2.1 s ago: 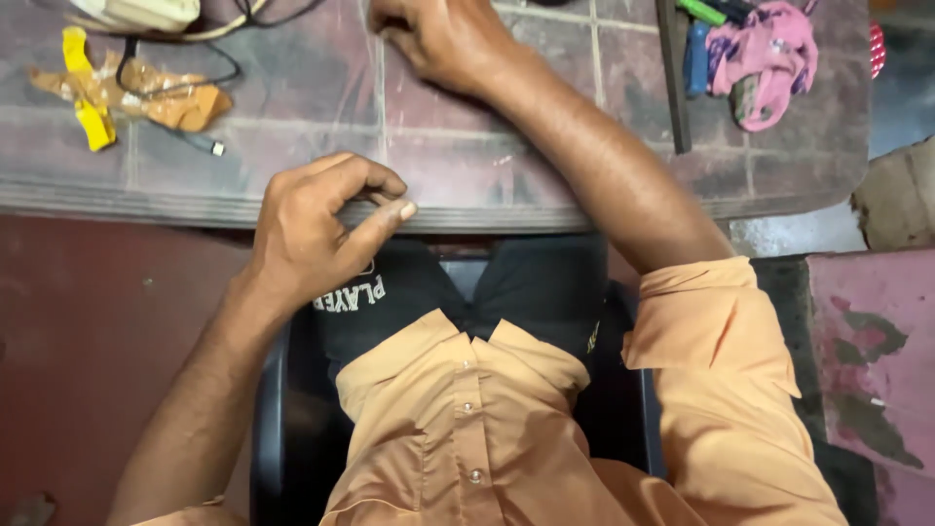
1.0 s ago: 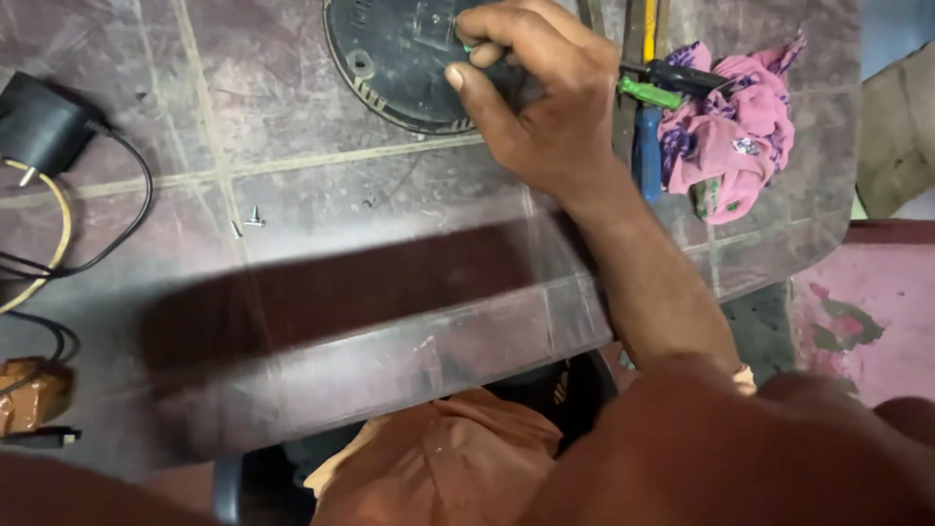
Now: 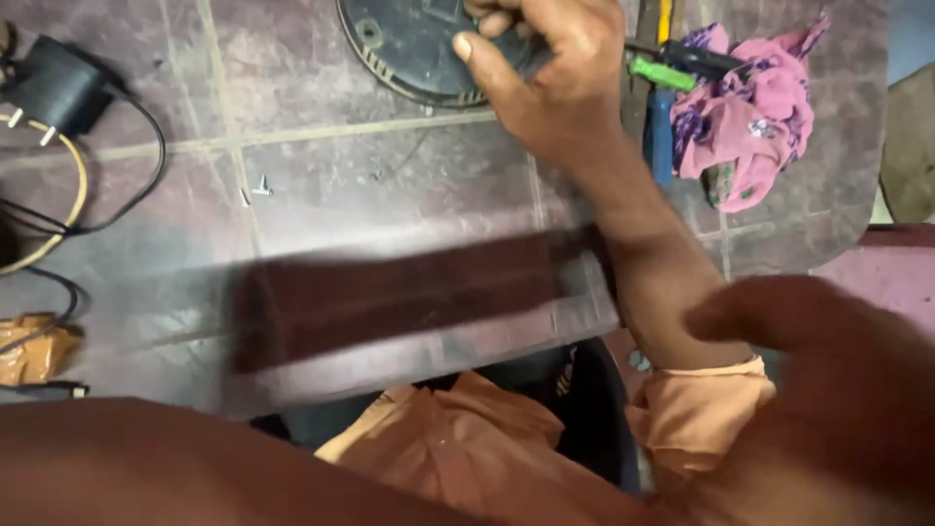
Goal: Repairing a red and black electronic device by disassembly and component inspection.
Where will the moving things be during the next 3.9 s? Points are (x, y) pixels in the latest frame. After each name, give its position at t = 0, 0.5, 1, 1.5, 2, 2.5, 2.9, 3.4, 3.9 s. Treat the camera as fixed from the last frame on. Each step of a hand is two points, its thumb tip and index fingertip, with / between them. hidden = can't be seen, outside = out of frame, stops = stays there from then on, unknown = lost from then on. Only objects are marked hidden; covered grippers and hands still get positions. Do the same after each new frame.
round black plastic base cover: (435, 20) (440, 9) (455, 40) (405, 105) (349, 168) (316, 54) (334, 35) (110, 10) hidden
left hand: (713, 435)/(719, 384) (381, 21)/outside (405, 82)/outside (378, 141)/(347, 55) (301, 253)/(355, 93) outside outside outside unknown
right hand: (476, 41)/(485, 15) (497, 12)/outside (506, 34)/outside (439, 151)/(478, 84) (387, 245)/(366, 246) (429, 153)/(500, 50) (463, 64)/(465, 1) (473, 56)/(473, 15) (545, 11)/outside

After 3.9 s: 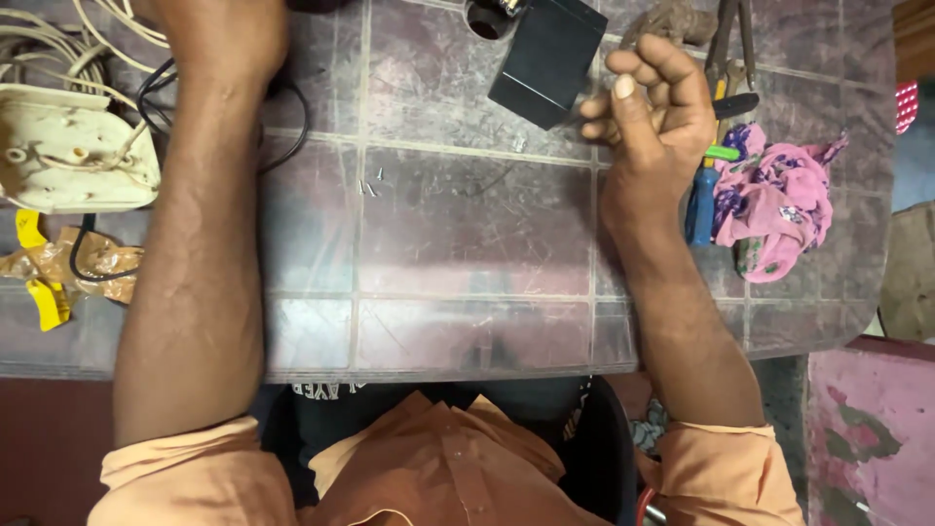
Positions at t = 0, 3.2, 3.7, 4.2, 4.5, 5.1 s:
round black plastic base cover: hidden (450, 99) (524, 204) (554, 197) (631, 144) (609, 138)
right hand: (626, 80)/(647, 40) (455, 110)/(454, 54) (568, 256)/(559, 218) (608, 246)/(595, 205) (657, 192)/(671, 153) (653, 171)/(680, 114)

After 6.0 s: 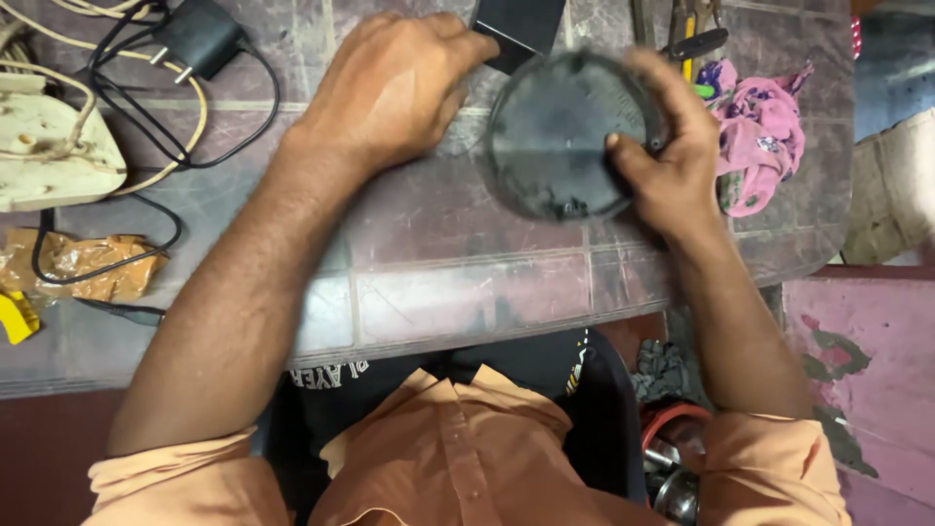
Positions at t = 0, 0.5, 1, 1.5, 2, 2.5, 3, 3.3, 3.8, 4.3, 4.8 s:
round black plastic base cover: (573, 136) (580, 141) (574, 162) (578, 160) (619, 76) (616, 72) (604, 75) (545, 42) (522, 43) stops
green-handled screwdriver: (701, 91) (701, 91) (701, 91) (701, 91) (701, 91) (701, 91) (701, 91) (701, 91) (639, 66) hidden hidden
left hand: (456, 77)/(487, 50) (451, 97)/(487, 72) (451, 106)/(490, 74) (461, 131)/(513, 56) (521, 109)/(531, 22) (520, 106)/(524, 37) (516, 76)/(526, 27) (482, 33)/(445, 46) (464, 46)/(449, 33) (481, 50)/(456, 47) (487, 55)/(494, 22)
right hand: (614, 136)/(631, 55) (617, 149)/(630, 71) (614, 160)/(620, 88) (615, 160)/(619, 92) (645, 117)/(638, 93) (648, 115)/(637, 105) (613, 126)/(613, 119) (664, 92)/(682, 60) (628, 72)/(623, 62) (543, 48)/(532, 36) (540, 55)/(532, 41)

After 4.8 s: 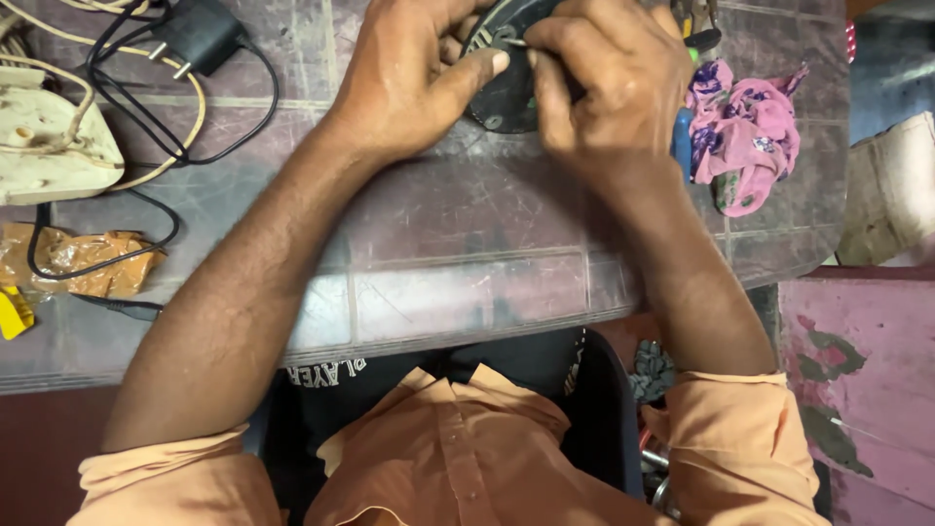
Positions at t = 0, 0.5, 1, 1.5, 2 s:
green-handled screwdriver: (599, 48) (630, 42) (622, 42) (597, 59) (619, 66)
left hand: (495, 58)/(502, 26) (496, 65)/(512, 18) (496, 64)/outside stops
right hand: (548, 58)/(541, 44) (534, 57)/(537, 46) (533, 50)/(539, 43) (530, 50)/(538, 45) (519, 55)/(528, 46)

